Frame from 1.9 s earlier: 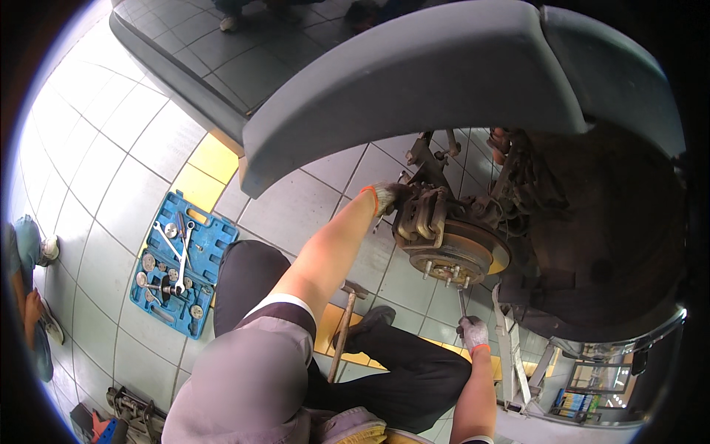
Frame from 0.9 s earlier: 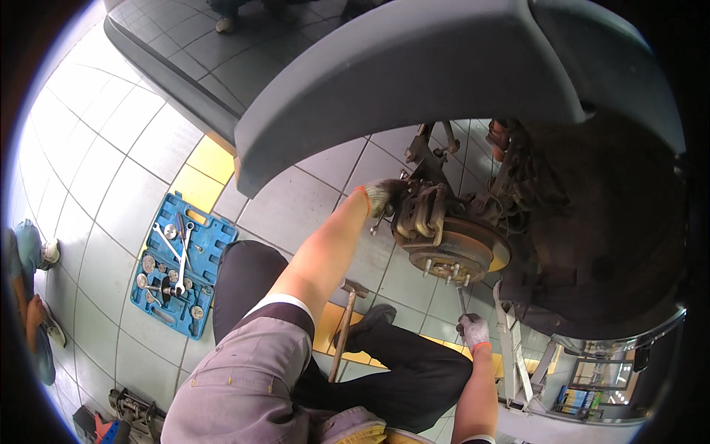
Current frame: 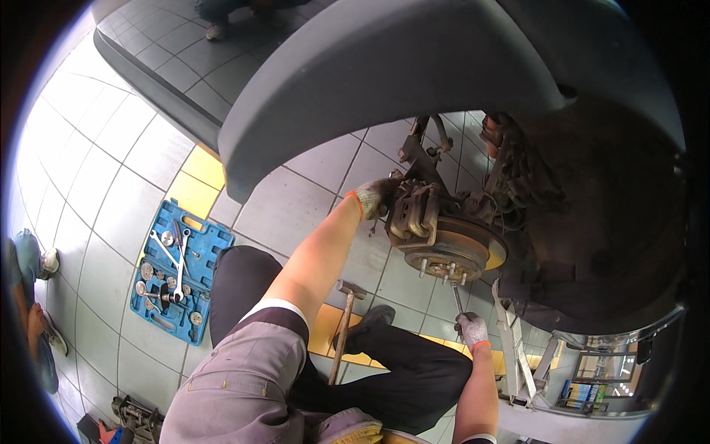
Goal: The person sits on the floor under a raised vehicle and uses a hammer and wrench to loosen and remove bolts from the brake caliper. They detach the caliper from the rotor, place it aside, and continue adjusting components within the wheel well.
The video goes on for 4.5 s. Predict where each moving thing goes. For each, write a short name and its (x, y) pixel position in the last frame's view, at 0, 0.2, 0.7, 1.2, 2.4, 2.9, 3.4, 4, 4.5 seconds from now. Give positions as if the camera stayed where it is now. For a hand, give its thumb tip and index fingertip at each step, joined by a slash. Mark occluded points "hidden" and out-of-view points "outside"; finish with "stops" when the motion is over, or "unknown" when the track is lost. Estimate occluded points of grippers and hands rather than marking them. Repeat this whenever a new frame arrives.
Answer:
large silver combination wrench: (460, 309) (460, 309) (458, 308) (432, 299) (256, 233) (218, 282) (202, 268) stops
smaller steel combination wrench: (382, 204) (380, 203) (365, 195) (260, 235) (257, 248) (213, 285) (196, 275) stops
left hand: (397, 189)/(404, 193) (400, 190)/(403, 196) (391, 185)/(381, 190) (328, 278)/(337, 259) (246, 224)/(257, 223) (203, 271)/(204, 270) (184, 250)/(183, 257) (185, 223)/(195, 218) (175, 276)/(172, 277)
right hand: (460, 316)/(457, 320) (460, 317)/(457, 320) (460, 315)/(457, 319) (441, 312)/(440, 315) (275, 247)/(278, 246) (367, 291)/(363, 287) (396, 310)/(395, 305) (381, 325)/(382, 317) (402, 319)/(402, 312)

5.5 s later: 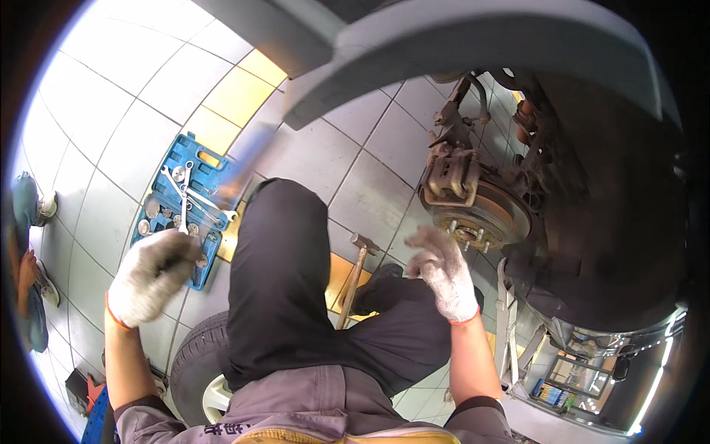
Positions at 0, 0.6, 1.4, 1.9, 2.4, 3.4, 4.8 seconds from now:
blue-handled screwdriver: (238, 172) (532, 151) (479, 121) (511, 150) (489, 192) (452, 238) (487, 137)
rusty brake caliper: (450, 174) (450, 174) (461, 169) (460, 171) (446, 146) (418, 145) (457, 172)
left hand: (187, 270)/(196, 259) (432, 190)/(430, 176) (443, 190)/(429, 166) (444, 192)/(427, 169) (406, 157)/(423, 162) (403, 156)/(404, 144) (441, 136)/(448, 150)
right hand: (428, 261)/(421, 237) (536, 137)/(542, 129) (473, 127)/(456, 117) (519, 132)/(513, 121) (482, 209)/(473, 186) (442, 255)/(445, 239) (476, 134)/(485, 124)

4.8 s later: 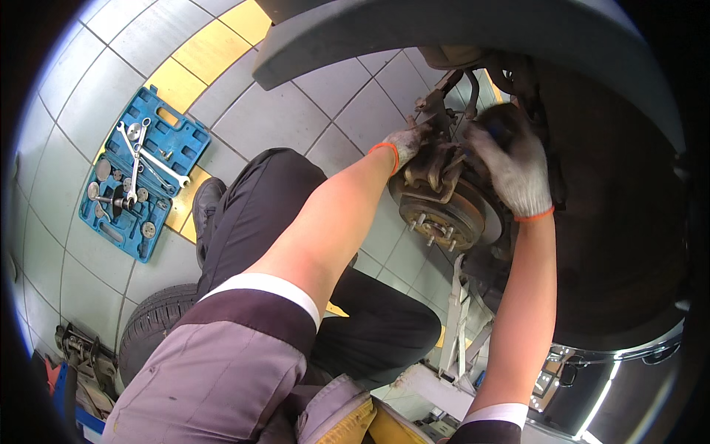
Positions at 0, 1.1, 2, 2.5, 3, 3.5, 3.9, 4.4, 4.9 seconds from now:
blue-handled screwdriver: (479, 135) (493, 162) (478, 152) (501, 186) (486, 158) (495, 185) (490, 175) (493, 197) (490, 175)
rusty brake caliper: (433, 163) (423, 159) (414, 153) (419, 154) (414, 153) (416, 153) (419, 153) stops
left hand: (423, 124)/(427, 139) (413, 130)/(424, 139) (405, 128)/(417, 132) (405, 124)/(421, 134) (406, 121)/(424, 133) (405, 119)/(421, 132) (412, 125)/(426, 135) (409, 132)/(421, 142) (408, 125)/(425, 136)
right hand: (474, 132)/(483, 122) (503, 144)/(495, 143) (487, 155)/(485, 151) (528, 167)/(511, 163) (501, 158)/(497, 153) (516, 178)/(503, 171) (496, 176)/(496, 172) (504, 205)/(501, 187) (497, 178)/(496, 170)

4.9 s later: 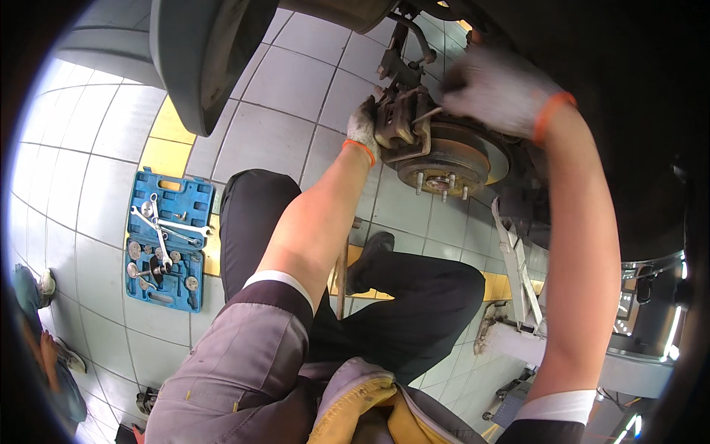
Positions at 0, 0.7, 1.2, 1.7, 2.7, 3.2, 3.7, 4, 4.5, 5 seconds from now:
blue-handled screwdriver: (449, 104) (442, 110) (445, 110) (445, 121) (451, 111) (448, 112) (440, 117) (436, 120) (440, 120) (461, 150)
rusty brake caliper: (399, 118) (397, 118) (396, 120) (377, 124) (374, 118) (381, 116) (380, 118) (379, 118) (375, 115) (377, 107)
left hand: (372, 96)/(394, 98) (367, 96)/(394, 98) (367, 96)/(389, 96) (368, 106)/(377, 105) (367, 104)/(380, 97) (365, 92)/(390, 89) (362, 94)/(383, 89) (381, 100)/(393, 90) (375, 101)/(388, 88) (369, 96)/(382, 90)
right hand: (455, 103)/(456, 96) (453, 110)/(459, 106) (447, 90)/(453, 93) (455, 106)/(447, 109) (464, 69)/(455, 68) (472, 62)/(467, 59) (453, 72)/(452, 68) (469, 87)/(460, 87) (468, 79)/(457, 83) (399, 36)/(403, 40)

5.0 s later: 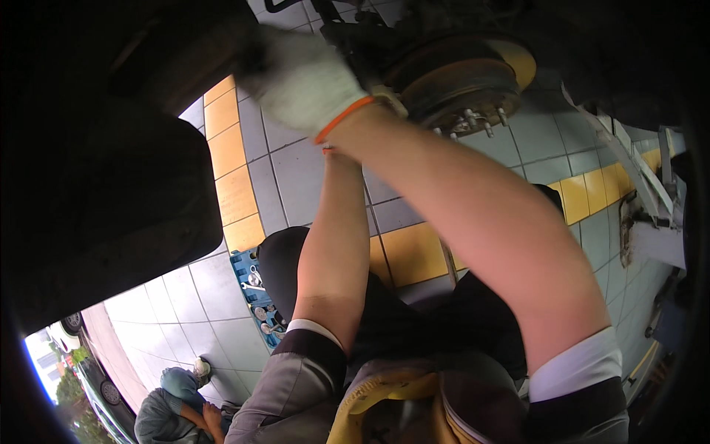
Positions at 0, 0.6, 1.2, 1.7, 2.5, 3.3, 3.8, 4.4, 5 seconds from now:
blue-handled screwdriver: (423, 88) (488, 111) (380, 194) (505, 97) (482, 60) (470, 71) (451, 40) (488, 74) (513, 73)
rusty brake caliper: (349, 92) (341, 83) (333, 81) (323, 41) (362, 52) (354, 57) (355, 53) (363, 56) (373, 54)
left hand: (336, 87)/(344, 70) (335, 115)/(337, 103) (333, 81)/(333, 84) (305, 53)/(305, 50) (364, 81)/(334, 69) (343, 86)/(355, 87) (359, 77)/(380, 89) (378, 110)/(364, 98) (386, 117)/(367, 104)
right hand: (241, 59)/(259, 47) (534, 24)/(517, 33) (363, 204)/(370, 190) (471, 9)/(429, 15) (374, 43)/(388, 37) (349, 23)/(364, 34) (357, 25)/(378, 26) (406, 37)/(387, 35) (439, 66)/(412, 52)

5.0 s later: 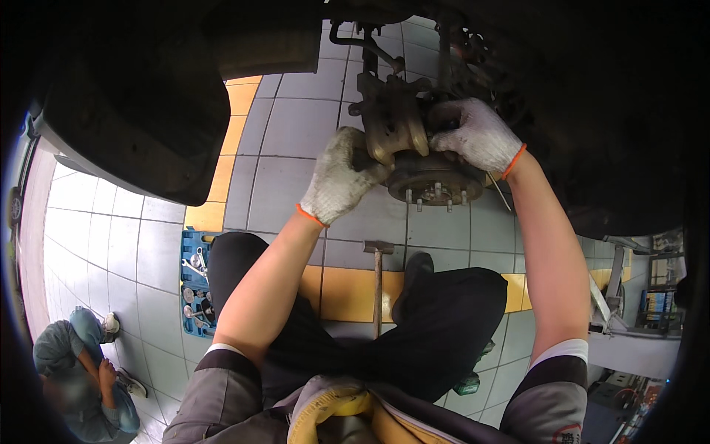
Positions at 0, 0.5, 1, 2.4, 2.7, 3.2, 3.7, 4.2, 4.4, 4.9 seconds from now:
blue-handled screwdriver: (484, 166) (473, 138) hidden (437, 132) (443, 212) (398, 234) (375, 232) (384, 224) (387, 222) (387, 239)
rusty brake caliper: (393, 117) (380, 117) (382, 109) (360, 95) (391, 116) (380, 112) (384, 114) (374, 121) (365, 119) (362, 119)
left hand: (379, 166)/(369, 151) (354, 115)/(348, 93) (387, 133)/(369, 88) (332, 73)/(341, 64) (391, 124)/(375, 100) (365, 128)/(391, 73) (397, 106)/(393, 91) (385, 103)/(403, 95) (353, 99)/(381, 88) (384, 139)/(343, 91)
right hand: (433, 144)/(420, 127) (414, 117)/(398, 99) (410, 129)/(389, 109) (410, 117)/(393, 104) (428, 140)/(414, 130) (367, 149)/(368, 138) (361, 132)/(358, 123) (356, 154)/(347, 147) (361, 152)/(350, 148) (361, 160)/(358, 149)

